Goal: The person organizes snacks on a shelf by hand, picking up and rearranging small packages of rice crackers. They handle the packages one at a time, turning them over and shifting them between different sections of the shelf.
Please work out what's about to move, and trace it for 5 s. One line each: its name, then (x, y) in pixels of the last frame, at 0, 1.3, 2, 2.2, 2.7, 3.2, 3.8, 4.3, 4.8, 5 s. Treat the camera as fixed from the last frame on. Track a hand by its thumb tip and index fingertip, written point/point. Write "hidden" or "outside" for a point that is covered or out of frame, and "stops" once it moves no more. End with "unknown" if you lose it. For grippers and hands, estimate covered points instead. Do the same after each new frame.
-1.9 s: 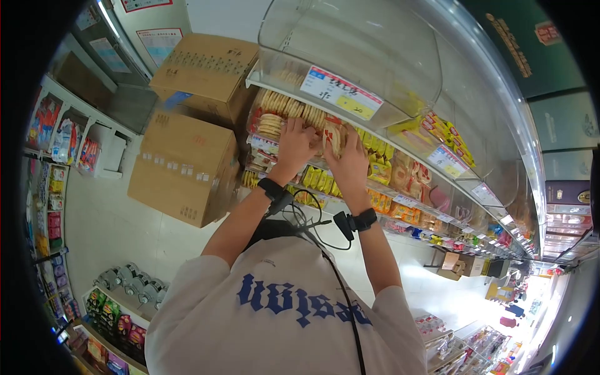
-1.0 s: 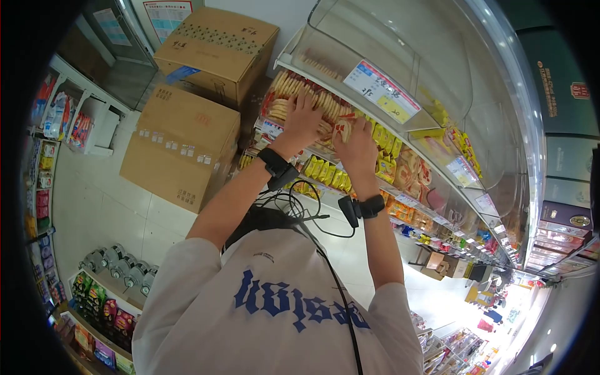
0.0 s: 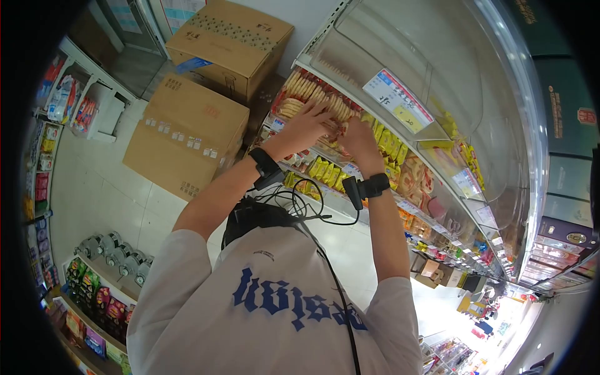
bunch of rice cracker packets: (344, 132) (344, 142) stops
left hand: (319, 134)/(333, 132) (316, 140)/(337, 127) (323, 138)/(338, 127) (323, 139)/(337, 127) (322, 140)/(333, 133) (326, 136)/(339, 126) (329, 133)/(339, 121) (327, 144)/(333, 131) (325, 161)/(344, 144) (327, 164)/(341, 146)
right hand: (338, 137)/(350, 125) (348, 129)/(356, 121) (350, 124)/(358, 124) (347, 120)/(353, 117) (346, 124)/(356, 116) (348, 123)/(354, 123) (348, 125)/(351, 124) (351, 125)/(361, 113) (349, 158)/(351, 141) (347, 159)/(347, 142)

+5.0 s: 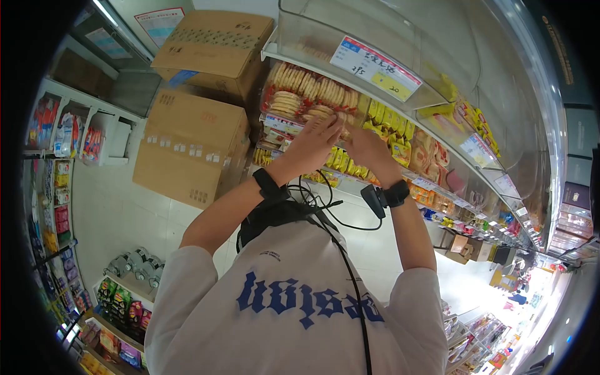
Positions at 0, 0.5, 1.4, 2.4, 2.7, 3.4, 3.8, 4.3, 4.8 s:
left hand: (328, 150)/(339, 129) (332, 148)/(345, 118) (333, 144)/(342, 122) (318, 136)/(327, 120) (319, 135)/(327, 128) (314, 129)/(319, 124) (315, 127)/(323, 118) (311, 130)/(322, 111) (310, 127)/(318, 111)
right hand: (348, 142)/(345, 124) (346, 134)/(350, 119) (347, 141)/(349, 115) (349, 110)/(354, 110) (337, 119)/(344, 117) (342, 122)/(348, 115) (336, 118)/(345, 112) (333, 138)/(337, 132) (324, 140)/(332, 133)

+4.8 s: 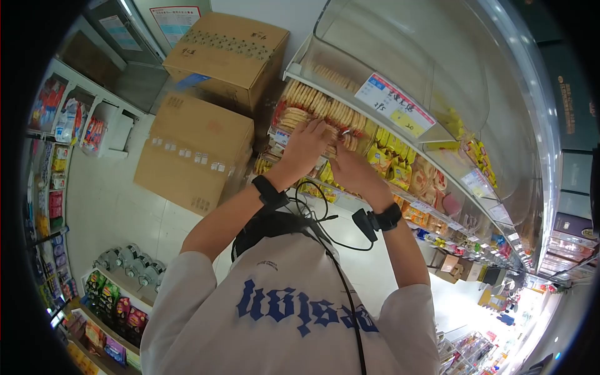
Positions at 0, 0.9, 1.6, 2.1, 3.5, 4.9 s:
left hand: (318, 147)/(328, 132) (318, 149)/(318, 120) (309, 155)/(305, 114) stops
right hand: (332, 161)/(339, 155) (335, 165)/(344, 155) (315, 157)/(327, 131) (314, 158)/(324, 133) (317, 136)/(350, 127) (323, 100)/(329, 93)

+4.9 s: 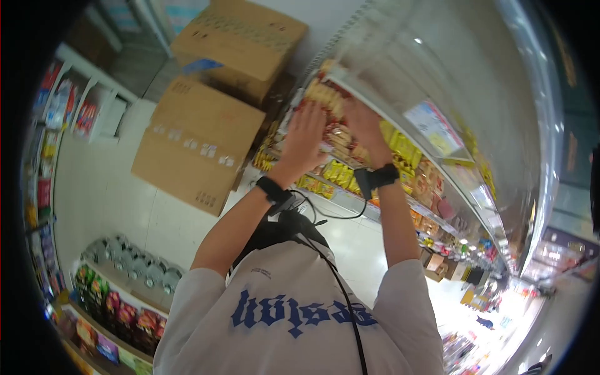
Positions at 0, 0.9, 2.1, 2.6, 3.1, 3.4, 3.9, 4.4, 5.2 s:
stack of rice cracker packets: hidden (447, 200) (425, 229) (396, 215) (409, 207) (409, 203) (417, 216) (414, 206) (418, 204)
left hand: (327, 152)/(324, 112) (355, 168)/(352, 131) (414, 215)/(402, 219) (397, 225)/(395, 206) (414, 208)/(409, 193) (417, 199)/(409, 187) (424, 223)/(418, 205) (419, 217)/(413, 198) (410, 190)/(404, 183)
right hand: (344, 103)/(349, 95) (441, 198)/(440, 194) (428, 238)/(439, 233) (433, 203)/(435, 196) (422, 186)/(430, 183) (449, 208)/(459, 200) (436, 218)/(445, 207) (429, 183)/(436, 177) (429, 221)/(438, 199)

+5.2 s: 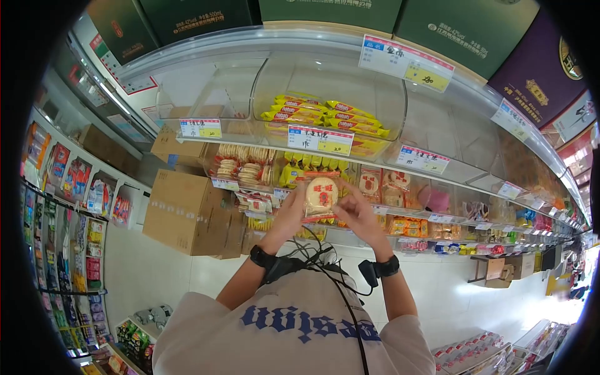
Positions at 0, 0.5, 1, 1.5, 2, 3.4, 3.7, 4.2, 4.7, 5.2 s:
stack of rice cracker packets: (321, 197) (300, 194) (290, 194) (303, 197) (309, 201) (300, 199) (299, 199) (296, 196) (294, 195) (310, 197)
rice cracker packet: hidden hidden (394, 180) (369, 187) (335, 204) hidden hidden hidden hidden hidden
left hand: (302, 186)/(311, 185) (304, 194)/(301, 182) (294, 195)/(291, 183) (304, 193)/(309, 188) (306, 194)/(315, 190) (308, 208)/(292, 186) (306, 206)/(294, 189) (300, 200)/(291, 182) (299, 198)/(289, 182) (315, 203)/(305, 185)
right hand: (334, 210)/(340, 181) (379, 181)/(383, 176) (389, 187)/(404, 176) (383, 199)/(374, 186) (345, 211)/(345, 199) (316, 210)/(323, 176) (326, 205)/(329, 176) (399, 167)/(405, 158) (421, 174)/(422, 175) (399, 187)/(407, 179)

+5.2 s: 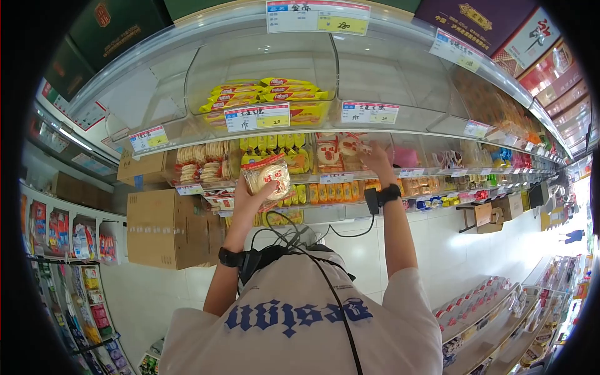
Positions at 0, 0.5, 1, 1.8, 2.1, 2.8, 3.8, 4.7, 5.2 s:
stack of rice cracker packets: (268, 179) (262, 187) (275, 188) (274, 188) (277, 188) (290, 192) (292, 171) (183, 179) (175, 156)
rice cracker packet: (361, 148) (345, 147) (314, 161) (314, 168) (309, 176) hidden hidden hidden hidden
left hand: (273, 184)/(261, 169) (265, 187)/(257, 174) (277, 186)/(269, 173) (275, 186)/(270, 173) (276, 186)/(274, 175) (275, 190)/(283, 180) (288, 174)/(271, 157) (170, 175)/(180, 169) (163, 172)/(165, 166)
right hand: (361, 150)/(368, 141) (360, 154)/(351, 139) (328, 187)/(316, 168) (322, 184)/(327, 152) (324, 181)/(324, 155) (294, 181)/(293, 167) (301, 179)/(298, 165) (184, 188)/(196, 168) (170, 156)/(181, 139)

